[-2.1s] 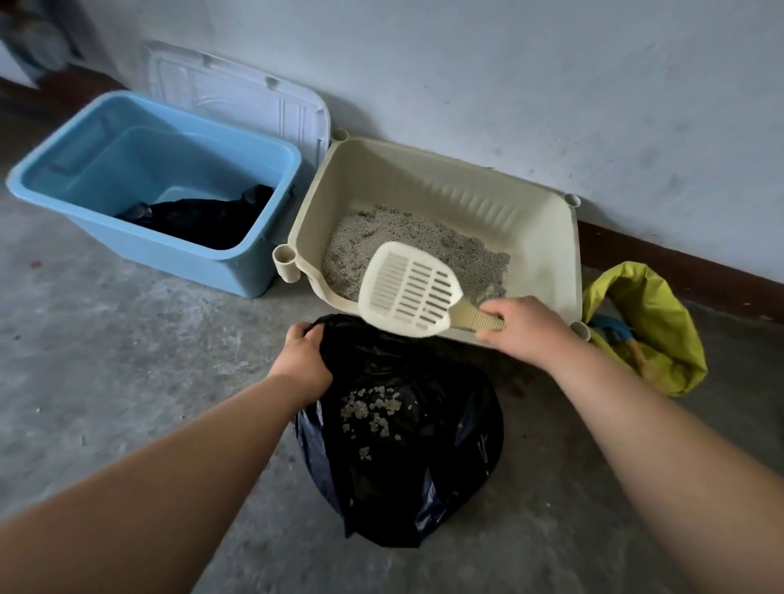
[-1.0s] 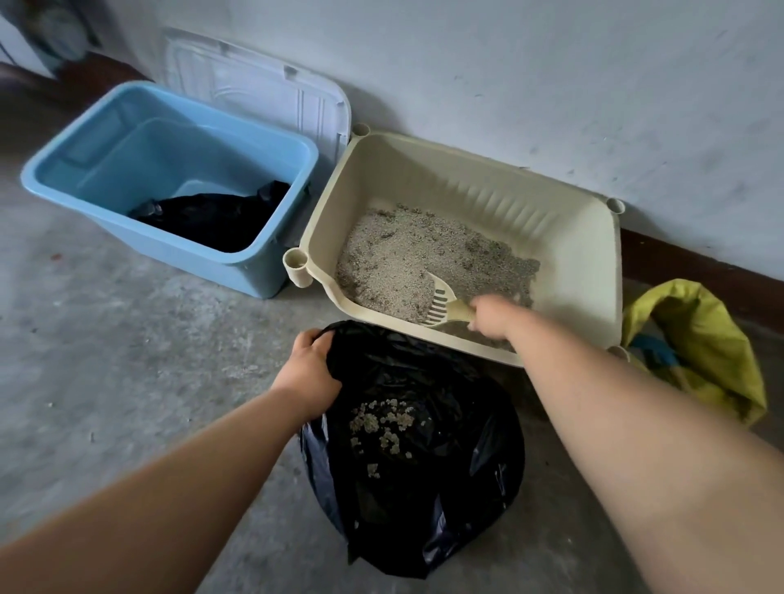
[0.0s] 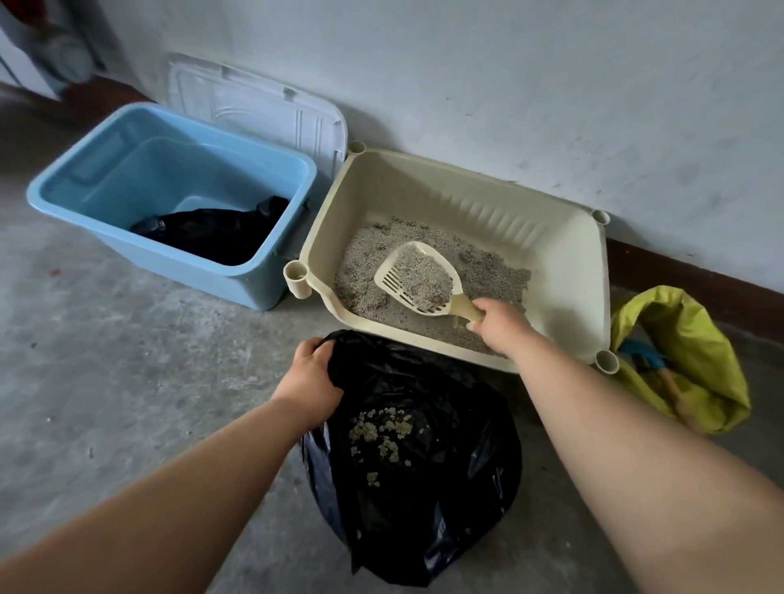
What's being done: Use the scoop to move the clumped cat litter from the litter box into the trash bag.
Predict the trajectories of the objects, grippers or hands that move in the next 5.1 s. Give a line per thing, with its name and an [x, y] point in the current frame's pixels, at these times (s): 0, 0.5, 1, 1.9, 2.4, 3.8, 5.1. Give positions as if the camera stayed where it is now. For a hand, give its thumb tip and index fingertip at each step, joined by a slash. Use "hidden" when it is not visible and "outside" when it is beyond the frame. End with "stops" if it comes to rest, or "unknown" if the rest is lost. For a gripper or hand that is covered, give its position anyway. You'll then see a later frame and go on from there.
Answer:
cream slotted litter scoop: [430, 285] [440, 289] [442, 283] [430, 389] [438, 271] [379, 288] [401, 277]
black plastic trash bag: [412, 454] [411, 456] [408, 457] [402, 463] [388, 486] [394, 464] [384, 468]
left hand: [343, 383]/[336, 335] [345, 384]/[337, 335] [331, 383]/[332, 334] [304, 394]/[315, 352] [259, 436]/[308, 432] [267, 421]/[284, 371] [270, 429]/[296, 376]
right hand: [469, 324]/[469, 305] [482, 327]/[482, 310] [489, 324]/[486, 308] [513, 371]/[483, 363] [488, 317]/[485, 298] [409, 326]/[413, 301] [444, 323]/[442, 292]

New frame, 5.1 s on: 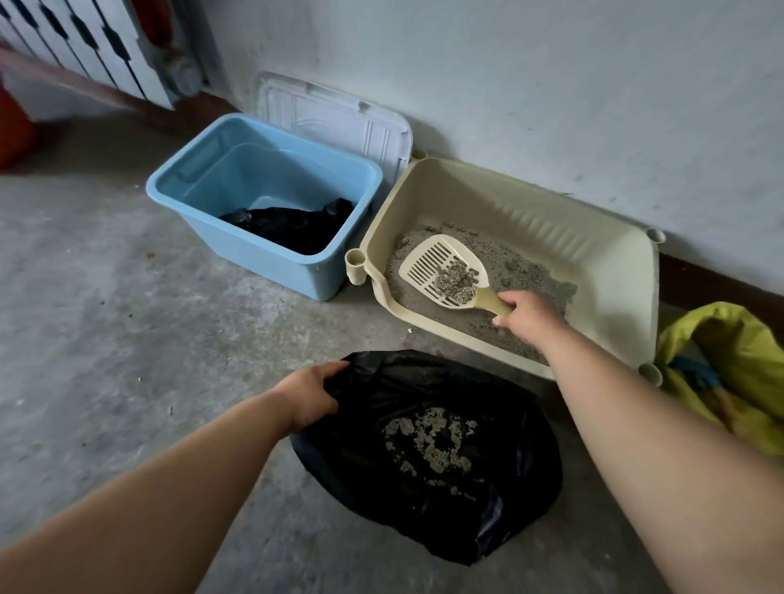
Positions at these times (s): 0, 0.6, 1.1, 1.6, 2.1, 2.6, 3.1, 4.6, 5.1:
cream slotted litter scoop: [453, 278] [420, 351] [426, 376] [427, 378] [439, 310] [465, 284] [447, 262] [430, 288] [439, 334]
black plastic trash bag: [430, 451] [430, 450] [426, 450] [423, 454] [424, 440] [430, 432] [435, 428] [421, 452] [422, 455]
left hand: [330, 403]/[353, 360] [334, 385]/[353, 340] [325, 398]/[350, 355] [323, 408]/[350, 369] [325, 385]/[347, 343] [339, 369]/[359, 329] [343, 370]/[357, 329] [352, 336]/[354, 319] [370, 353]/[361, 350]
right hand: [493, 323]/[492, 295] [488, 369]/[471, 331] [495, 356]/[477, 361] [502, 368]/[479, 368] [493, 352]/[488, 327] [515, 295]/[514, 297] [488, 270]/[489, 270] [478, 335]/[476, 301] [500, 379]/[495, 337]

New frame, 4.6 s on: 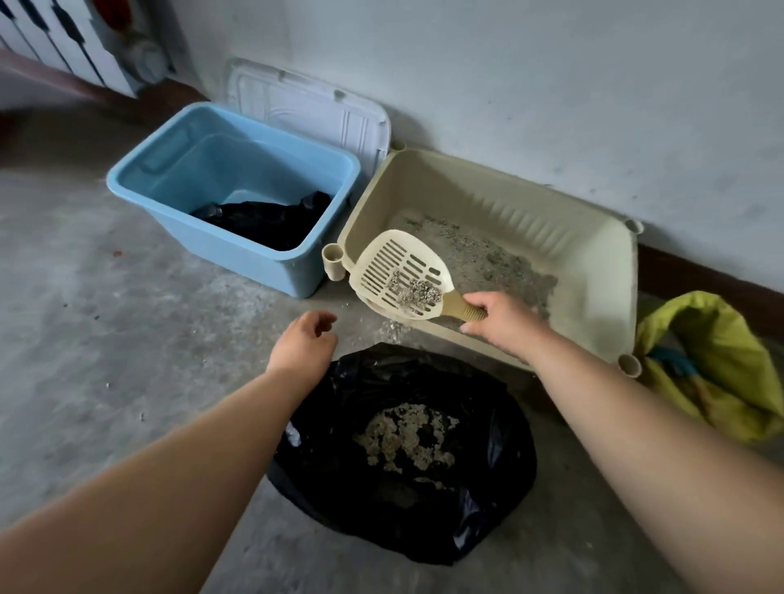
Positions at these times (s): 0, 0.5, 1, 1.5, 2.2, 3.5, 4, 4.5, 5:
cream slotted litter scoop: [412, 283] [422, 329] [450, 388] [458, 314] [556, 281] [485, 263] [481, 276] [476, 269] [473, 253]
left hand: [332, 334]/[334, 316] [351, 351]/[342, 348] [343, 344]/[335, 342] [345, 345]/[337, 340] [407, 318]/[399, 283] [397, 339]/[399, 313] [397, 365]/[396, 330] [391, 367]/[390, 332] [386, 367]/[386, 331]
right hand: [460, 330]/[459, 296] [483, 375]/[478, 332] [528, 377]/[505, 381] [515, 364]/[510, 347] [597, 286]/[595, 284] [516, 306]/[519, 284] [512, 320]/[519, 293] [515, 315]/[518, 288] [497, 309]/[506, 288]

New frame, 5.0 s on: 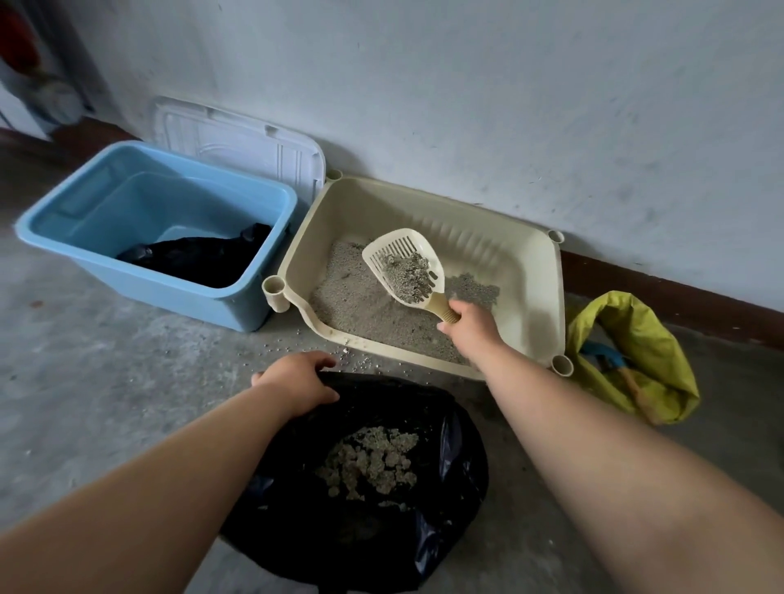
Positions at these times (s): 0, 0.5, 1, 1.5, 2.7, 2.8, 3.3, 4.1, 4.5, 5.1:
cream slotted litter scoop: [413, 273] [426, 295] [410, 355] [406, 414] [465, 291] [478, 289] [484, 299] [481, 329] [449, 329] [414, 302]
left hand: [336, 394]/[334, 358] [333, 409]/[341, 381] [316, 420]/[340, 396] [313, 421]/[335, 401] [343, 385]/[353, 334] [347, 382]/[358, 330] [370, 385]/[377, 331] [365, 386]/[374, 332] [366, 388]/[372, 335] [352, 373]/[363, 338]
right hand: [440, 325]/[448, 303] [457, 339]/[458, 321] [468, 389]/[463, 348] [479, 401]/[456, 393] [508, 301]/[504, 296] [514, 291]/[510, 287] [499, 282]/[504, 271] [521, 301]/[517, 307] [496, 329]/[488, 326] [452, 342]/[445, 317]

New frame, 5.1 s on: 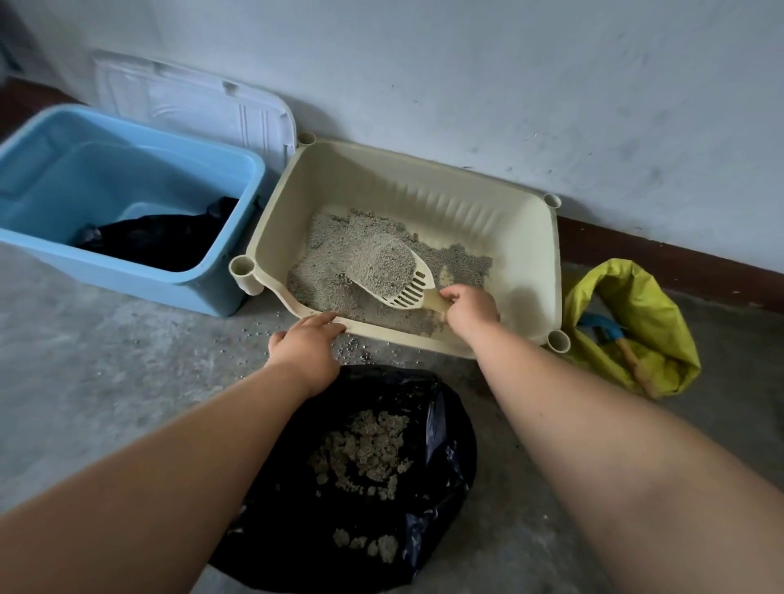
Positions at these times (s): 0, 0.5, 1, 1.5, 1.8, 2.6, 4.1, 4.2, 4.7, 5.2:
cream slotted litter scoop: [401, 278] [406, 272] [413, 257] [418, 273] [401, 313] [377, 367] [391, 237] [384, 237] [363, 228] [348, 236]
left hand: [335, 357]/[346, 319] [334, 358]/[342, 320] [332, 363]/[339, 323] [330, 409]/[347, 390] [301, 422]/[309, 389] [298, 402]/[311, 376] [338, 364]/[362, 320] [338, 366]/[363, 320] [340, 367]/[364, 320] [339, 375]/[362, 321]
right hand: [442, 319]/[434, 292] [451, 313]/[444, 283] [466, 298]/[455, 270] [487, 297]/[465, 274] [464, 338]/[447, 302] [445, 334]/[415, 327] [420, 227]/[409, 230] [410, 230]/[398, 231] [407, 236]/[392, 227] [402, 262]/[387, 241]

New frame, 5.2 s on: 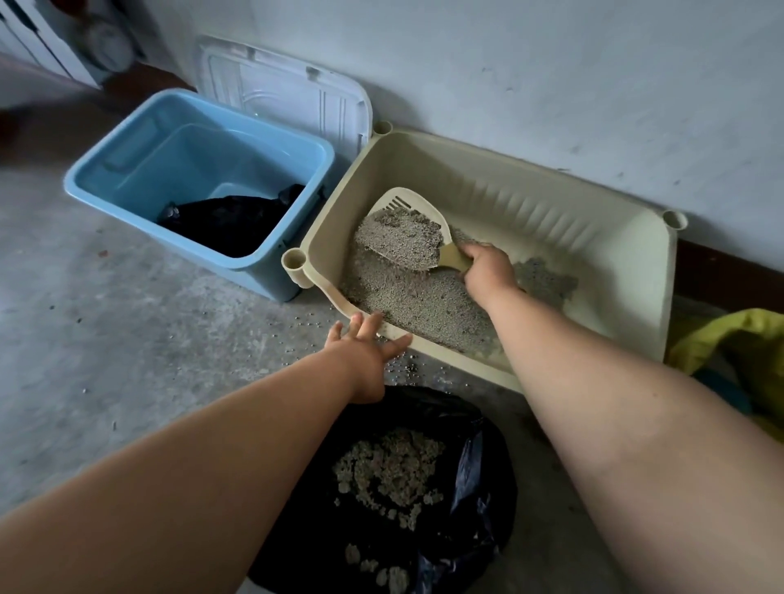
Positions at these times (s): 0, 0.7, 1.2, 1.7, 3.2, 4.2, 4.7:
cream slotted litter scoop: [413, 235] [444, 258] [460, 271] [465, 282] [443, 300] [468, 274] [472, 276]
left hand: [377, 385]/[410, 331] [371, 376]/[395, 321] [371, 379]/[392, 323] [364, 401]/[382, 341] [350, 384]/[359, 339] [370, 380]/[393, 323] [374, 377]/[393, 329]
right hand: [468, 271]/[455, 245] [507, 288]/[491, 262] [524, 307]/[502, 289] [528, 323]/[510, 294] [514, 344]/[499, 301] [515, 300]/[498, 283] [548, 309]/[524, 286]

